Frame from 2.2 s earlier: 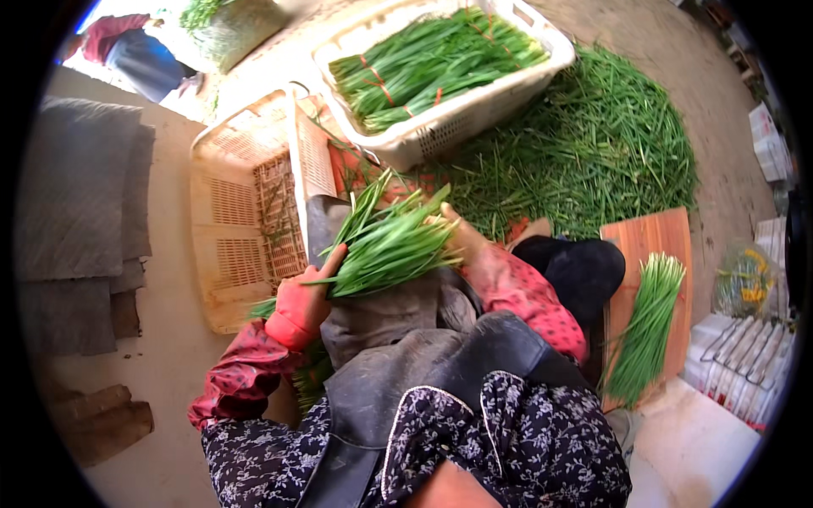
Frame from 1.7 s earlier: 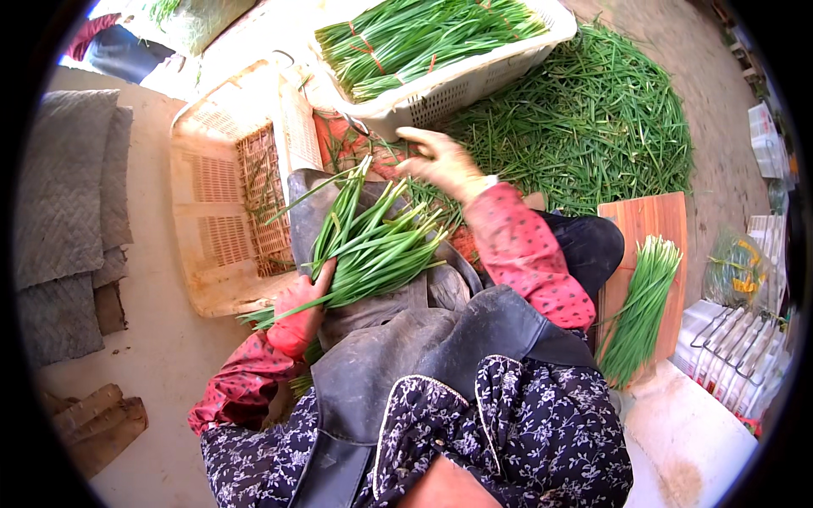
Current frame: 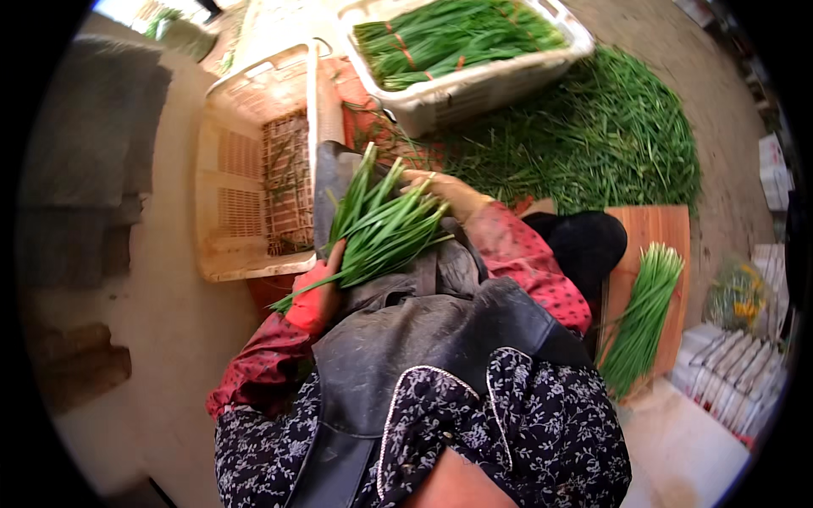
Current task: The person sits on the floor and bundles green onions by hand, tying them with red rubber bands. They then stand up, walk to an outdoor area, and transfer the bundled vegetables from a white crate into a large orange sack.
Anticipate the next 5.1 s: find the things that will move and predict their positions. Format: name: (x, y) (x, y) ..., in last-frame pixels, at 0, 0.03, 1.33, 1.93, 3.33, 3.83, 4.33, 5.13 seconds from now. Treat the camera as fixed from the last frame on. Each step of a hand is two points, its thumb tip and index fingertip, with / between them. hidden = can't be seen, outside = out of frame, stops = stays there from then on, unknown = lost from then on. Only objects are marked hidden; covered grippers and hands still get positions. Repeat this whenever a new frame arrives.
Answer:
bunch of green onions: (379, 235) (393, 231) (432, 249) (454, 256) (445, 245) (422, 237) (411, 244) (548, 153)
left hand: (332, 290)/(335, 251) (340, 284)/(345, 245) (391, 296)/(395, 301) (449, 240)/(472, 237) (448, 229)/(460, 223) (432, 224)/(452, 210) (412, 237)/(441, 232) (387, 184)/(391, 148)
right hand: (426, 183)/(416, 185) (427, 185)/(418, 186) (451, 217)/(443, 220) (480, 167)/(455, 167) (546, 181)/(545, 174) (441, 158)/(448, 135) (419, 171)/(414, 154) (615, 59)/(613, 76)

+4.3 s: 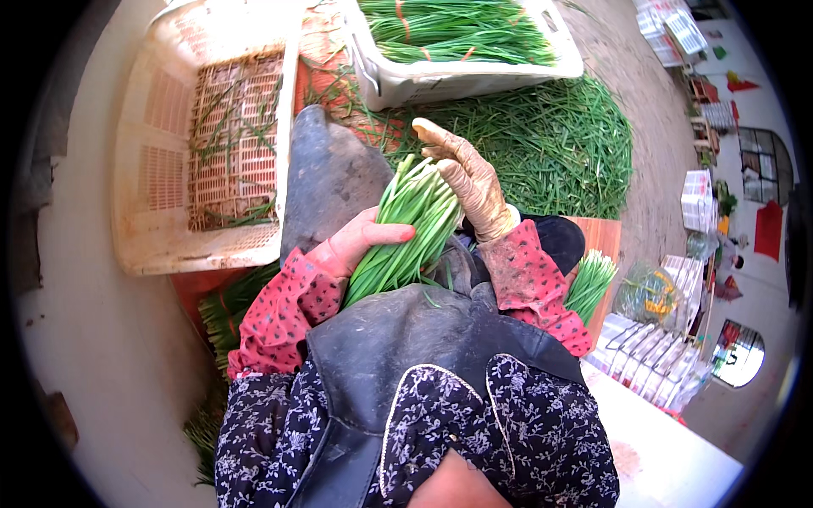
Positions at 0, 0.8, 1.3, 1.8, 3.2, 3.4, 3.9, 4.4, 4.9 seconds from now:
bunch of green onions: (404, 235) (553, 166) (577, 220) (432, 119) (484, 172) (539, 192) (670, 328) (647, 346) (583, 288)
dark purple cloth: hidden hidden hidden hidden (474, 251) (476, 321) (507, 417) stops
left hand: (415, 230)/(432, 223) (395, 167)/(397, 123) (579, 181)/(593, 140) outside (516, 51)/(500, 34) (564, 82)/(554, 68) (691, 294)/(700, 278) (672, 336)/(666, 324) (578, 264)/(597, 275)
right hand: (436, 160)/(421, 136) (633, 108)/(622, 118) (573, 138)/(576, 130) (381, 251)/(372, 206) (470, 309)/(463, 312) (506, 375)/(497, 374) (592, 393)/(616, 394) (620, 350)/(631, 349) (577, 304)/(583, 306)

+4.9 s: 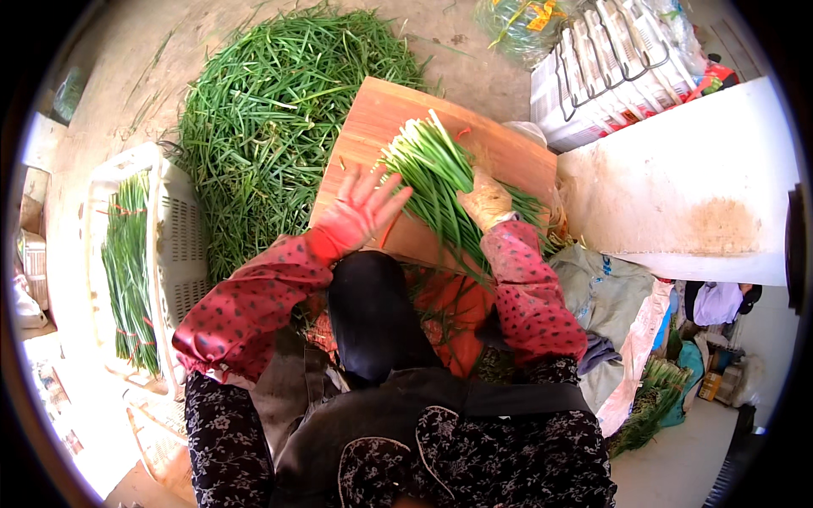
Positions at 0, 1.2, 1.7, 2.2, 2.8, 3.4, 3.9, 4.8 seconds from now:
bunch of green onions: (442, 178) (473, 214) (479, 211) (479, 207) (483, 208) (459, 213) stops
red rubber band: (390, 230) (390, 230) (419, 204) (443, 193) (438, 189) (435, 184) (438, 187) (444, 187)
left hand: (383, 211)/(406, 185) (414, 196)/(450, 159) (420, 193)/(444, 151) (419, 200)/(445, 154) (420, 197)/(445, 155) (450, 139)/(442, 135) (445, 154)/(438, 150) (449, 164)/(442, 158)
right hand: (461, 194)/(473, 177) (390, 233)/(386, 220) (416, 221)/(419, 214) (439, 199)/(440, 200) (432, 196)/(434, 185) (438, 179)/(443, 181) (441, 181)/(442, 183) (447, 171)/(444, 182)

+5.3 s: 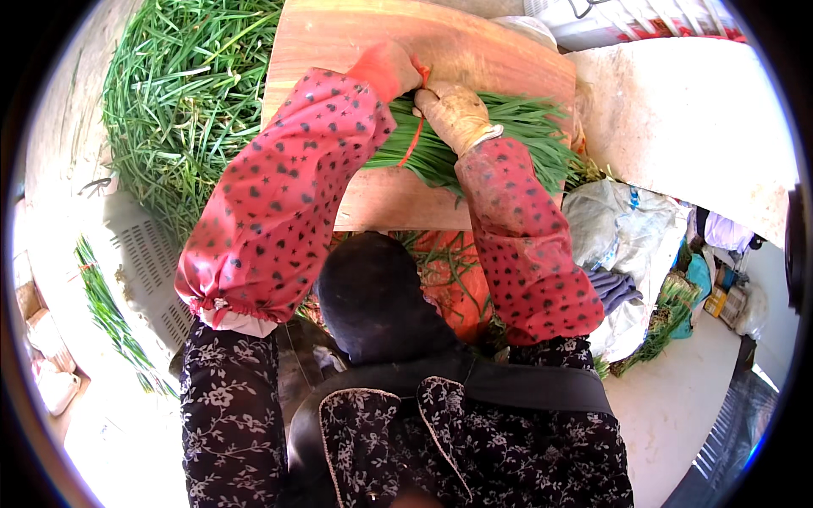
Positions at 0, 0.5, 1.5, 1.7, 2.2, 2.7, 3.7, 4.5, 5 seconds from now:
bunch of green onions: (438, 142) (438, 142) (438, 142) (438, 142) (438, 142) (456, 128) (542, 91) (484, 50) (412, 96)
red rubber band: (418, 131) (418, 133) (419, 135) (419, 134) (404, 143) (399, 123) (423, 198) (411, 145) (362, 122)
left hand: (423, 83)/(417, 76) (424, 85)/(417, 76) (418, 80)/(412, 76) (420, 85)/(418, 81) (442, 77)/(429, 72) (395, 141)/(395, 92) (458, 167)/(453, 30) (427, 138)/(430, 88) (363, 139)/(323, 78)
right hand: (422, 98)/(423, 108) (424, 98)/(425, 107) (426, 94)/(427, 103) (425, 93)/(426, 101) (437, 97)/(444, 97) (405, 178)/(406, 167) (443, 174)/(482, 99) (421, 138)/(426, 98) (403, 152)/(402, 131)

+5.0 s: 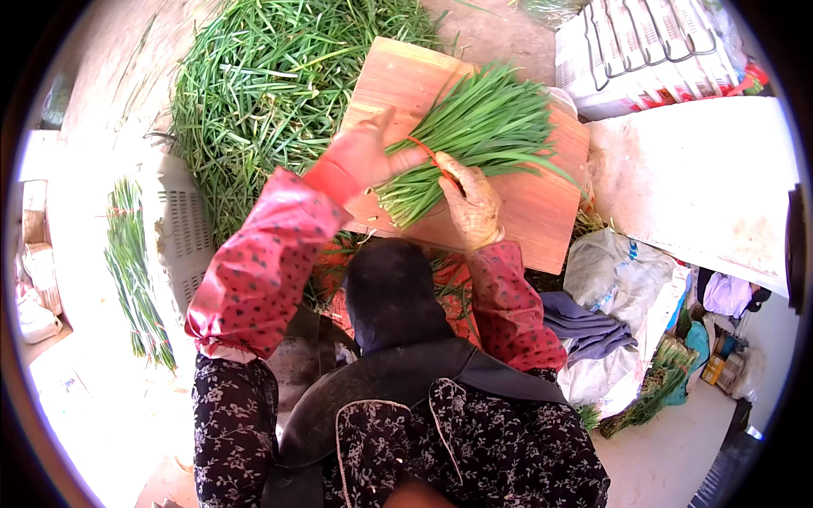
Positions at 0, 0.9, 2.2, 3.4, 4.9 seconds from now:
bunch of green onions: (460, 140) (448, 157) (451, 142) (451, 136) (459, 154)
red rubber band: (424, 149) (464, 176) (443, 137) (457, 137) (438, 158)
left hand: (426, 160)/(398, 108) (300, 114)/(328, 108) (421, 139)/(406, 97) (433, 195)/(425, 168) (440, 128)/(447, 110)
right hand: (452, 178)/(454, 161) (497, 139)/(485, 153) (443, 87)/(436, 95) (470, 81)/(460, 85) (491, 104)/(483, 93)

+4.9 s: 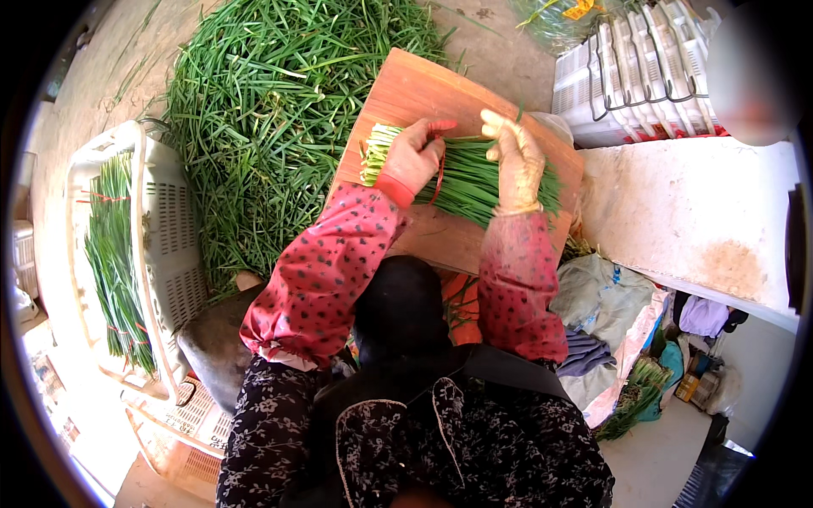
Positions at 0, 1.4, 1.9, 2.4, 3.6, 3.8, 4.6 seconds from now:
bunch of green onions: (460, 175) (455, 182) (464, 182) (452, 169) (367, 441) (345, 437) (198, 414)
red rubber band: (440, 178) hidden (430, 180) (438, 165) (384, 443) (361, 441) (167, 402)
left hand: (444, 148)/(452, 131) (457, 202)/(453, 161) (420, 161)/(422, 134) (293, 215)/(254, 167) (384, 422)/(299, 321) (360, 428)/(284, 336) (205, 461)/(140, 373)
right hand: (499, 130)/(492, 119) (472, 168)/(460, 173) (422, 206)/(415, 211) (453, 197)/(455, 134) (353, 464)/(336, 472) (295, 446)/(290, 446) (249, 438)/(196, 375)

